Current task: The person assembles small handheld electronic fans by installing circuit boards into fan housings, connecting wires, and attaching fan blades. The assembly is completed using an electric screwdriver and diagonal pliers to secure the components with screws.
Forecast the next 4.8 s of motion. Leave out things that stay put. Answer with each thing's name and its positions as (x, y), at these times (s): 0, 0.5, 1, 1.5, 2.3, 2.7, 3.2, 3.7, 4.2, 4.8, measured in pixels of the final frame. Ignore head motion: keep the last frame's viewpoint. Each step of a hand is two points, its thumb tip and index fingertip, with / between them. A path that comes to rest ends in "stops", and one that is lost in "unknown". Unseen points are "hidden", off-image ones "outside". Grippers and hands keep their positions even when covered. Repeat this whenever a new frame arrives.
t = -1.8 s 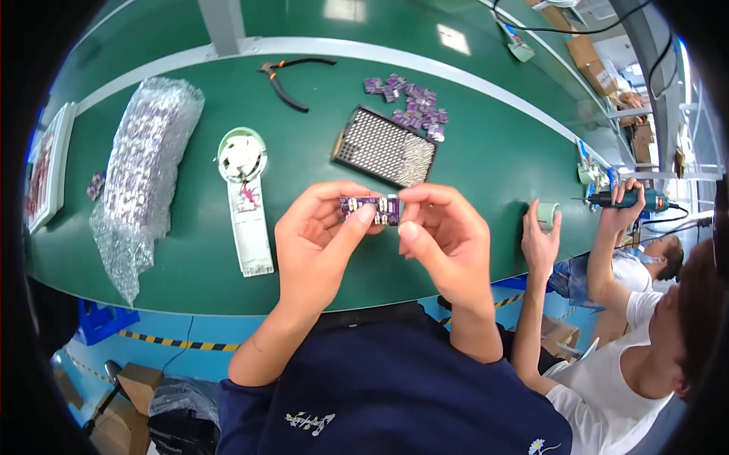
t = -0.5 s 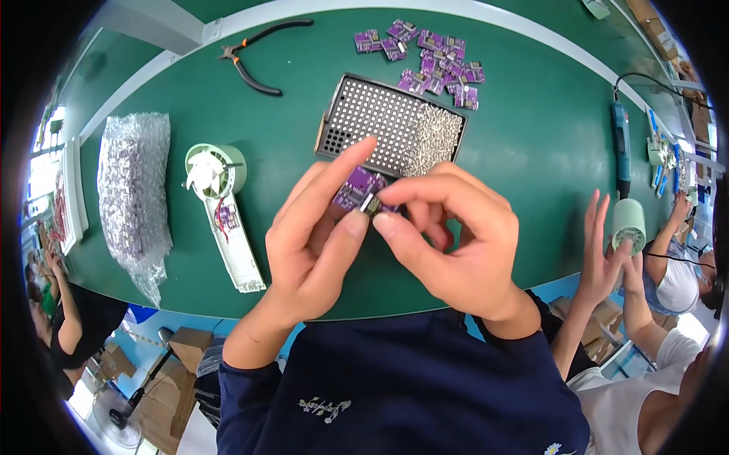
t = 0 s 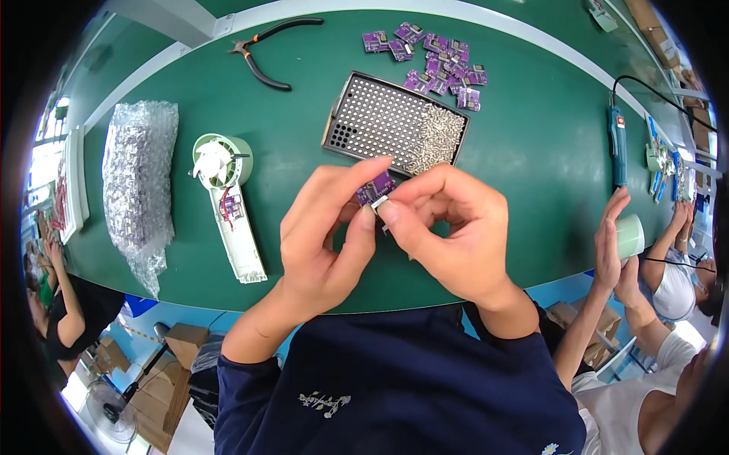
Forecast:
purple circuit board: (374, 189) (379, 193) (380, 200) (379, 199) (389, 205) (368, 202) (349, 177) (351, 155) (368, 170) (382, 179)
purple circuit board: (385, 217) (386, 219) (388, 221) (389, 223) (386, 222) (385, 221) (368, 198) (371, 179) (383, 193) (392, 199)
left hand: (366, 209)/(380, 159) (370, 212)/(383, 161) (368, 218)/(385, 166) (367, 216)/(385, 166) (372, 209)/(400, 175) (357, 216)/(376, 176) (342, 194)/(346, 149) (345, 173)/(352, 124) (357, 188)/(363, 136) (374, 197)/(384, 146)
right hand: (388, 214)/(394, 204) (389, 215)/(396, 209) (390, 220)/(397, 216) (394, 220)/(398, 209) (398, 224)/(410, 222) (416, 215)/(426, 212) outside outside (401, 210)/(401, 187) (400, 216)/(403, 205)

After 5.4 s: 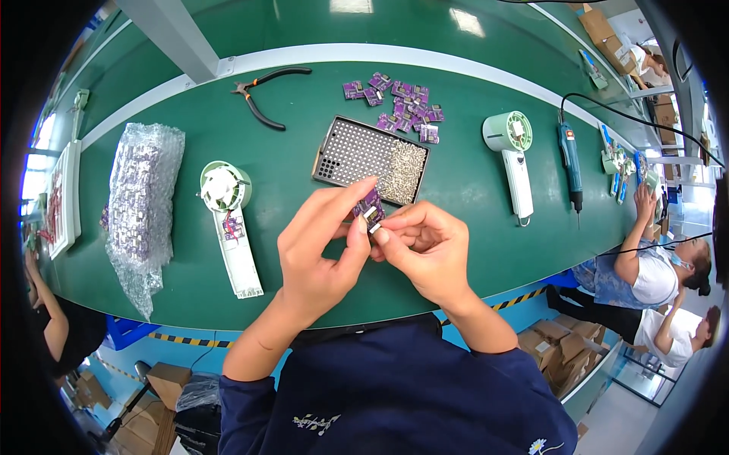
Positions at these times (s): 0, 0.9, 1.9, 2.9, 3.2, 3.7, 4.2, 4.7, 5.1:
purple circuit board: (367, 204) (368, 209) (330, 171) (357, 183) (366, 177) (380, 171) (360, 136) hidden hidden
purple circuit board: (375, 220) (376, 228) (359, 171) (370, 185) (378, 177) (397, 173) (408, 144) (437, 135) (455, 131)
left hand: (358, 217)/(370, 177) (359, 220)/(373, 180) (336, 184)/(328, 148) (361, 185)/(354, 175) (368, 176)/(368, 164) (379, 159)/(385, 154) (367, 127)/(372, 122) (327, 86)/(325, 65) (117, 88)/(108, 89)
right hand: (380, 236)/(382, 226) (388, 236)/(387, 221) (438, 15)/(448, 8) (376, 188)/(376, 175) (383, 173)/(380, 164) (404, 164)/(390, 159) (417, 125)/(404, 121) (428, 91)/(421, 84) (458, 125)/(456, 119)

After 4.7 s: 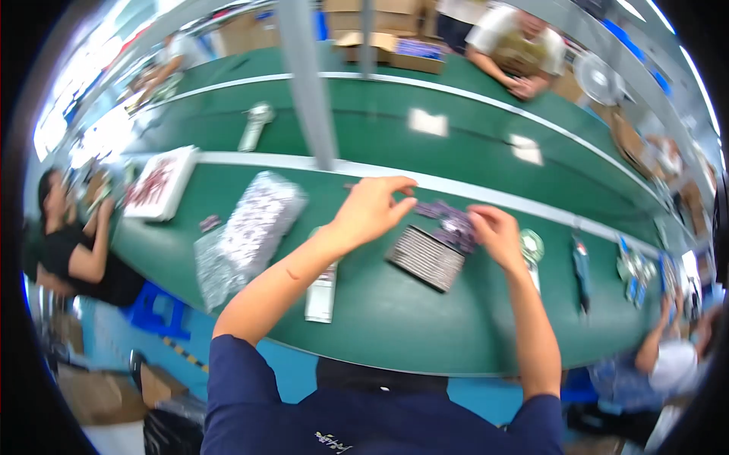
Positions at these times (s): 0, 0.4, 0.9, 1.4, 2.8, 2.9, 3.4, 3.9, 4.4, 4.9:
purple circuit board: (473, 248) (487, 247) (490, 244) (479, 235) hidden hidden hidden hidden hidden hidden
open fan housing with circuit board: (322, 279) (322, 279) (322, 279) (322, 279) (322, 279) (322, 279) (322, 280) (354, 290) (346, 297) (343, 300)
open fan housing without board: (255, 126) (255, 126) (270, 118) (276, 119) (383, 227) stops
teal electric screwdriver: (582, 273) (582, 273) (582, 273) (582, 273) (582, 273) (582, 273) (593, 269) (524, 274) (462, 242) (459, 236)
left hand: (410, 203)/(411, 189) (247, 135)/(238, 130) (275, 127)/(277, 119) (270, 113)/(274, 115) (370, 221)/(370, 209) (359, 227)/(362, 204) (304, 264)/(310, 264) (345, 283)/(355, 283) stops
right hand: (472, 216)/(468, 211) (490, 243)/(490, 238) (495, 238)/(495, 235) (475, 239)/(479, 224) (536, 287)/(553, 273) (529, 285)/(548, 271) (588, 272)/(594, 272) (540, 300)/(527, 256) (487, 278)/(498, 192) (477, 266)/(483, 182)

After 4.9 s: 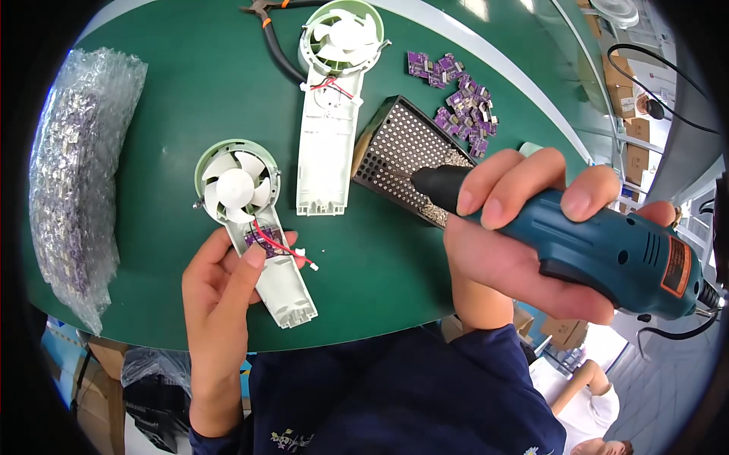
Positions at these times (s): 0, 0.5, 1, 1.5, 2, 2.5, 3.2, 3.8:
open fan housing with circuit board: (257, 233) (260, 233) (262, 231) (271, 225) (270, 225) (265, 226) (273, 219) (278, 217)
teal electric screwdriver: (575, 239) (572, 232) (579, 239) (565, 253) (575, 243) (578, 235) (577, 245) (493, 386)
left hand: (255, 243)/(267, 218) (256, 244)/(270, 222) (258, 241)/(274, 215) (267, 234)/(284, 213) (276, 245)/(281, 213) (275, 248)/(278, 214) (282, 240)/(282, 207) (273, 232)/(288, 206)
right hand: (599, 350)/(683, 217) (601, 346)/(678, 212) (590, 359)/(683, 212) (565, 347)/(660, 211) (573, 346)/(661, 197) (558, 351)/(650, 175) (595, 350)/(639, 185) unknown

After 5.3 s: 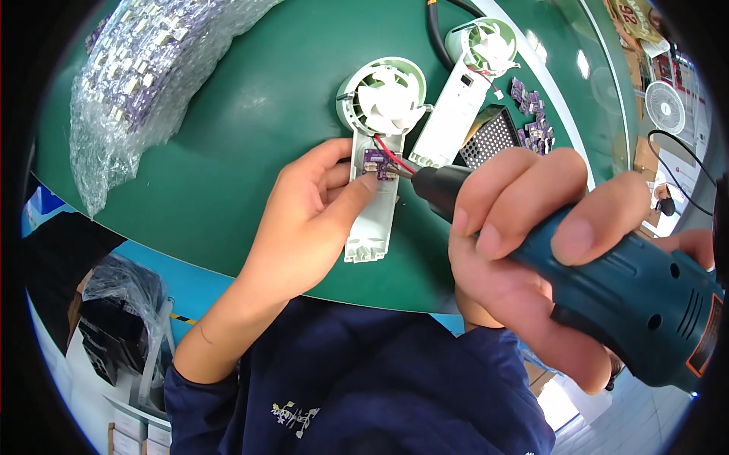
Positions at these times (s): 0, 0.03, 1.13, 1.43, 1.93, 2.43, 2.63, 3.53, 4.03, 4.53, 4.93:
open fan housing with circuit board: (377, 158) (378, 158) (381, 158) (383, 158) (380, 157) (385, 152) (340, 148) (320, 160) (357, 168) (373, 174) (376, 185)
teal electric screwdriver: (587, 273) (587, 273) (586, 275) (583, 271) (598, 313) (597, 311) (548, 281) (543, 286) stops
assembled mint handheld fan: hidden hidden hidden hidden hidden (580, 245) (580, 245) (558, 216) (573, 224) stops
left hand: (381, 182)/(386, 153) (381, 182)/(385, 153) (377, 186)/(386, 155) (383, 184)/(387, 154) (384, 183)/(388, 154) (379, 163)/(387, 143) (344, 153)/(354, 143) (325, 170)/(332, 147) (363, 175)/(373, 160) (374, 191)/(384, 172) (377, 200)/(377, 173)

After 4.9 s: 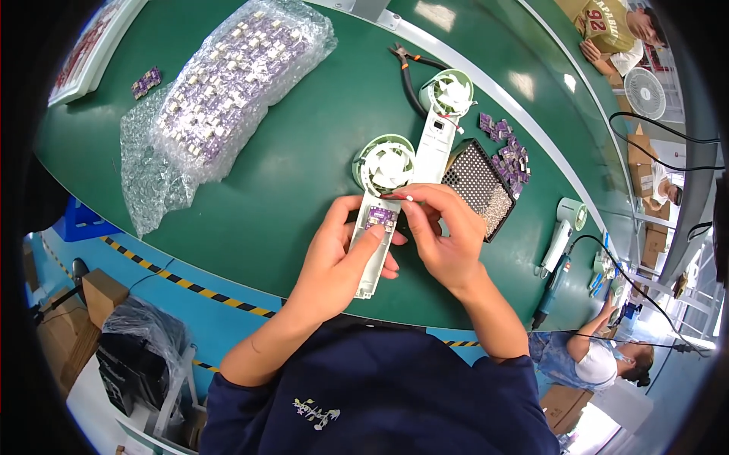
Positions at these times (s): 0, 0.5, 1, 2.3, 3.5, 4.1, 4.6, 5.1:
open fan housing with circuit board: (379, 215) (379, 211) (377, 203) (379, 199) stops
left hand: (381, 225)/(379, 207) (381, 216)/(359, 180) (379, 211)/(348, 158) (383, 214)/(361, 162) (384, 212)/(362, 159) (387, 211)/(366, 158) stops
right hand: (410, 203)/(410, 192) (409, 192)/(407, 180) (404, 204)/(415, 182) (410, 212)/(379, 202) (405, 211)/(380, 195) (406, 201)/(392, 188) stops

